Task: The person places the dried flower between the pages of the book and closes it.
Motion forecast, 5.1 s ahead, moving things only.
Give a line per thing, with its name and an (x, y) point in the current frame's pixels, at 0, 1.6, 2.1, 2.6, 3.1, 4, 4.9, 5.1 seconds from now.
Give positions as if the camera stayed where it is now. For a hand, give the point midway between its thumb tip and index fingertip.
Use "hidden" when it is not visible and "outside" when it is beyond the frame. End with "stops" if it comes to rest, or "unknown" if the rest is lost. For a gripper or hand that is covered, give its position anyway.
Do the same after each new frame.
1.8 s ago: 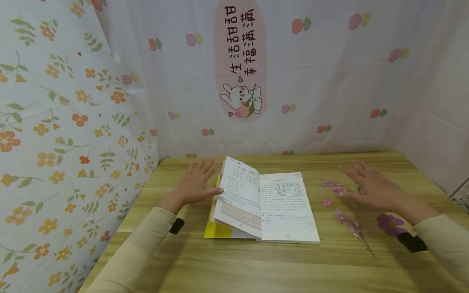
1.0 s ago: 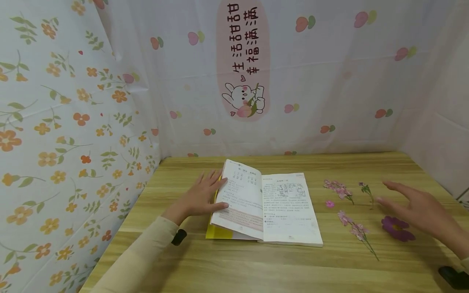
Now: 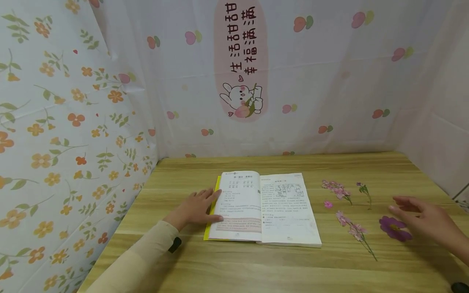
large purple dried flower: (395, 228) (394, 227) (394, 226) (394, 220) (384, 200) (315, 188) (276, 199) (274, 200)
right hand: (397, 204) (399, 220) (400, 222) (403, 218) (392, 199) (322, 185) (281, 195) (278, 197)

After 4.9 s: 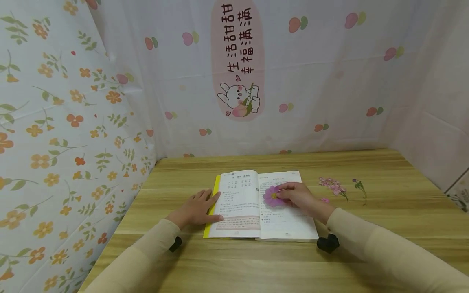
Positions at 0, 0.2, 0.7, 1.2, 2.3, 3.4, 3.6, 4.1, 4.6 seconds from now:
large purple dried flower: (274, 196) (272, 198) (269, 201) (269, 202) (269, 202) (269, 202) (269, 202) (266, 200) (261, 200)
right hand: (278, 193) (276, 195) (272, 199) (280, 190) (288, 177) (290, 166) (295, 162) (298, 157) (268, 178)

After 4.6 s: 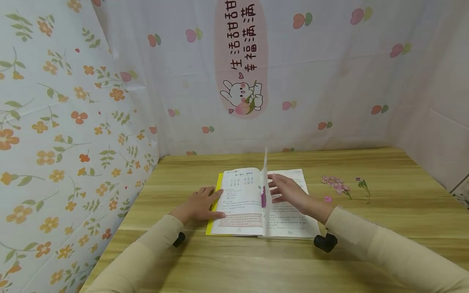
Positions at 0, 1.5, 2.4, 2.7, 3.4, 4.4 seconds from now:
right hand: (271, 176) (246, 223) (244, 225) (245, 224) (269, 206) (358, 174)

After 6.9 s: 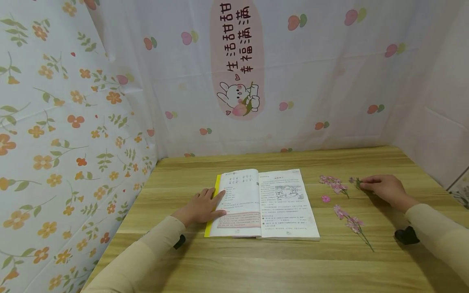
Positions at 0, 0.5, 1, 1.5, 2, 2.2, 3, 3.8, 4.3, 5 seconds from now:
small leafy sprig with violet bud: (358, 185) (346, 176) (325, 178) (303, 179) (281, 186) (275, 190) (268, 195) (267, 200) stops
right hand: (364, 183) (352, 175) (329, 176) (306, 179) (283, 187) (278, 190) (270, 197) (274, 196) (287, 177) (291, 174)

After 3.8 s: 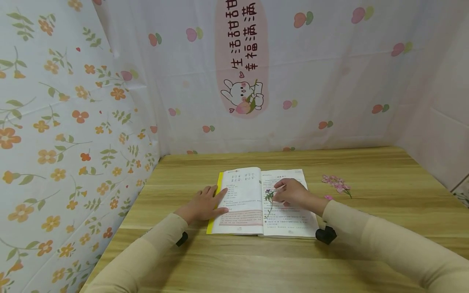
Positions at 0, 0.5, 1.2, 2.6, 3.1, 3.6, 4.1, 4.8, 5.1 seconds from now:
right hand: (276, 194) (290, 176) (294, 173) (303, 156) (308, 160) (293, 173) (265, 198) (254, 213) (254, 215)

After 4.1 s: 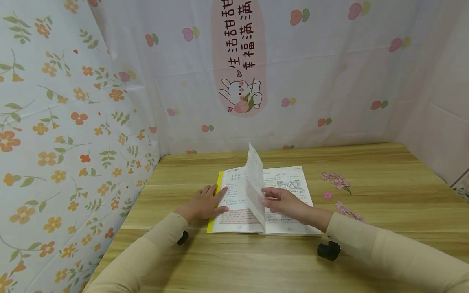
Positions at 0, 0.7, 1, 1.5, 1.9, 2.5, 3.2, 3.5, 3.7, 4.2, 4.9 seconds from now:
right hand: (264, 197) (254, 212) (253, 214) (252, 215) (251, 216) (250, 216) (269, 200) (294, 188) (312, 185) (350, 194) (358, 216)

